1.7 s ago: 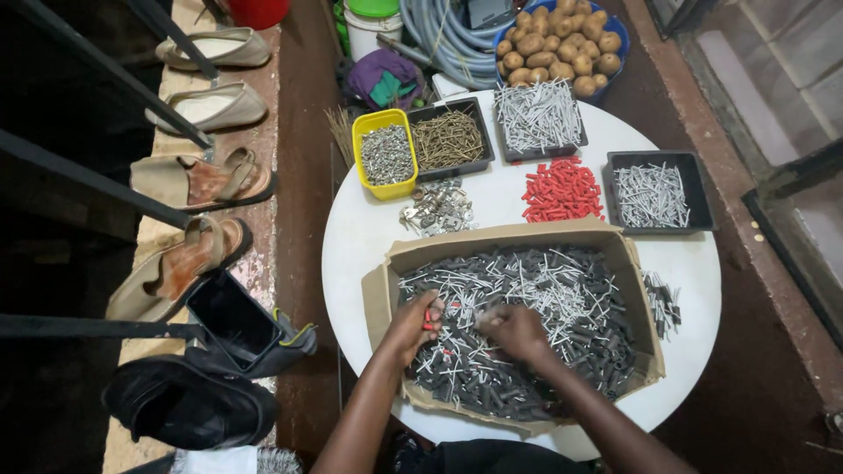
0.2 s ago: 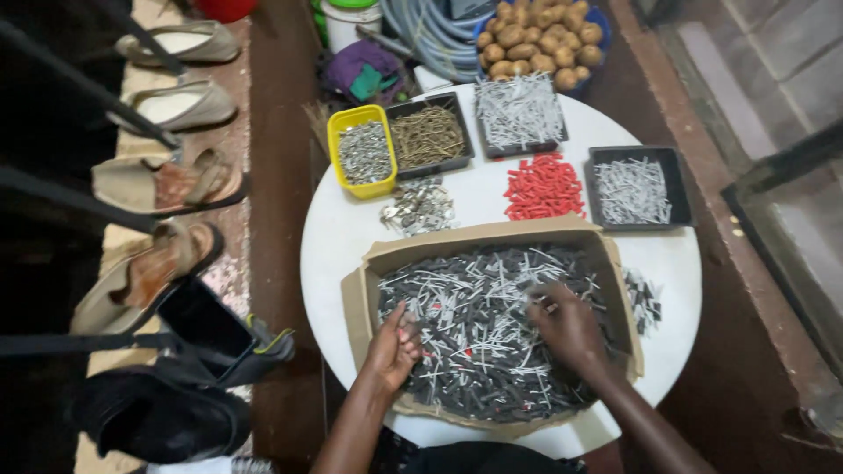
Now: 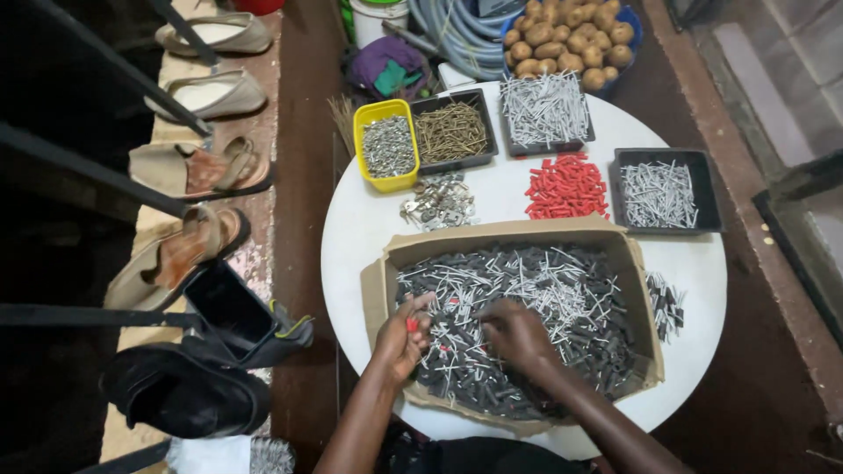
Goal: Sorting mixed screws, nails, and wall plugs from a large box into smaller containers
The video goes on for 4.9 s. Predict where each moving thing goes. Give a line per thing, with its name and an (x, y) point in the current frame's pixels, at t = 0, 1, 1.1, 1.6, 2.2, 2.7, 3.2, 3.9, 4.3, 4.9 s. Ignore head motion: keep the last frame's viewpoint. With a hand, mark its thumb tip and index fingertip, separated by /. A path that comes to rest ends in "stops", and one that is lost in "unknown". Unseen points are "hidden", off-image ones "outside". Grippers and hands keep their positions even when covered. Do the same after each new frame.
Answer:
small bunch of red wall plugs: (412, 325) hidden hidden hidden hidden (434, 326) (423, 327) (397, 315) (396, 312) (386, 322)
black wall plug with nail: hidden hidden (520, 299) (487, 324) (506, 321) (657, 304) hidden hidden hidden hidden
left hand: (411, 297)/(431, 296) (476, 317)/(465, 321) (476, 315)/(467, 319) (488, 333)/(483, 332) (507, 321)/(511, 337) (447, 311)/(457, 301) (427, 299)/(441, 301) (384, 287)/(407, 285) (387, 287)/(408, 284) (388, 291)/(407, 295)
right hand: (482, 330)/(479, 319) (518, 302)/(525, 292) (510, 308)/(518, 308) (498, 318)/(491, 322) (522, 307)/(512, 308) (657, 302)/(662, 314) (710, 290)/(709, 280) (533, 297)/(538, 289) (463, 316)/(465, 315) (452, 333)/(453, 318)

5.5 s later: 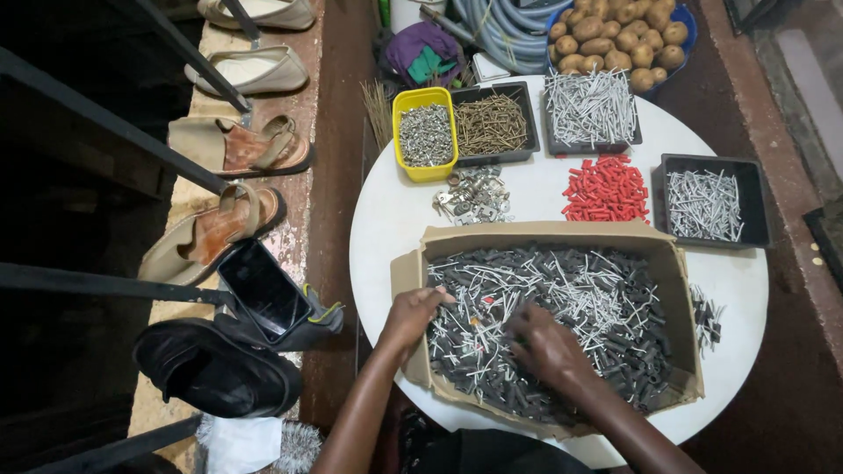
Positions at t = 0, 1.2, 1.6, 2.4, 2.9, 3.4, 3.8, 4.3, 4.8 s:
large cardboard box of mixed nails and plugs: (549, 325) (549, 325) (549, 325) (549, 325) (549, 325) (555, 321) (533, 318) stops
black wall plug with nail: hidden (510, 307) (506, 310) (497, 316) (733, 320) (712, 313) hidden hidden hidden
left hand: (442, 288)/(450, 295) (505, 297)/(503, 294) (482, 288)/(475, 284) (486, 318)/(487, 313) (457, 309)/(445, 305) (437, 307)/(408, 333) (416, 305)/(400, 327) (422, 296)/(412, 311) (412, 283)/(409, 305)
right hand: (505, 339)/(510, 334) (515, 321)/(516, 312) (522, 330)/(534, 311) (513, 312)/(507, 309) (739, 319)/(731, 321) (706, 312)/(710, 330) (666, 325)/(667, 328) (595, 331)/(603, 315) (445, 317)/(449, 314)

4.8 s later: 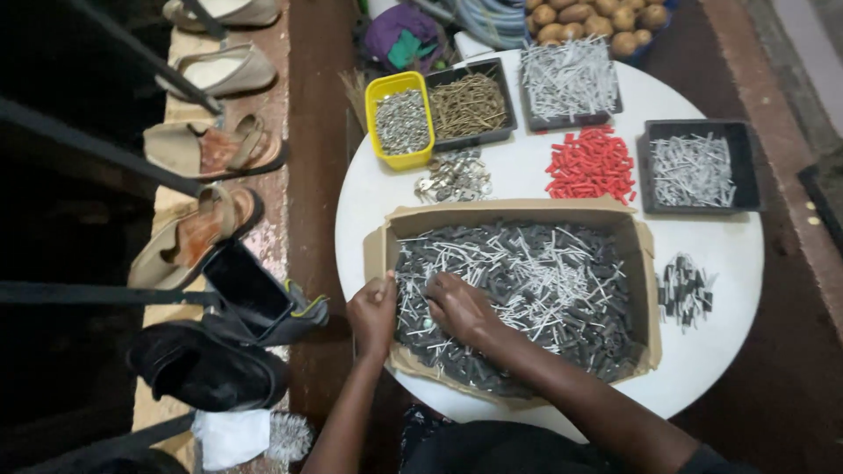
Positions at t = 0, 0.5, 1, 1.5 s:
left hand: (390, 276)/(389, 297) (392, 279)/(382, 311) (392, 281)/(396, 300) (426, 298)/(430, 293)
right hand: (425, 307)/(429, 304) (483, 351)/(479, 339) (443, 332)/(452, 328) (440, 341)/(448, 324)

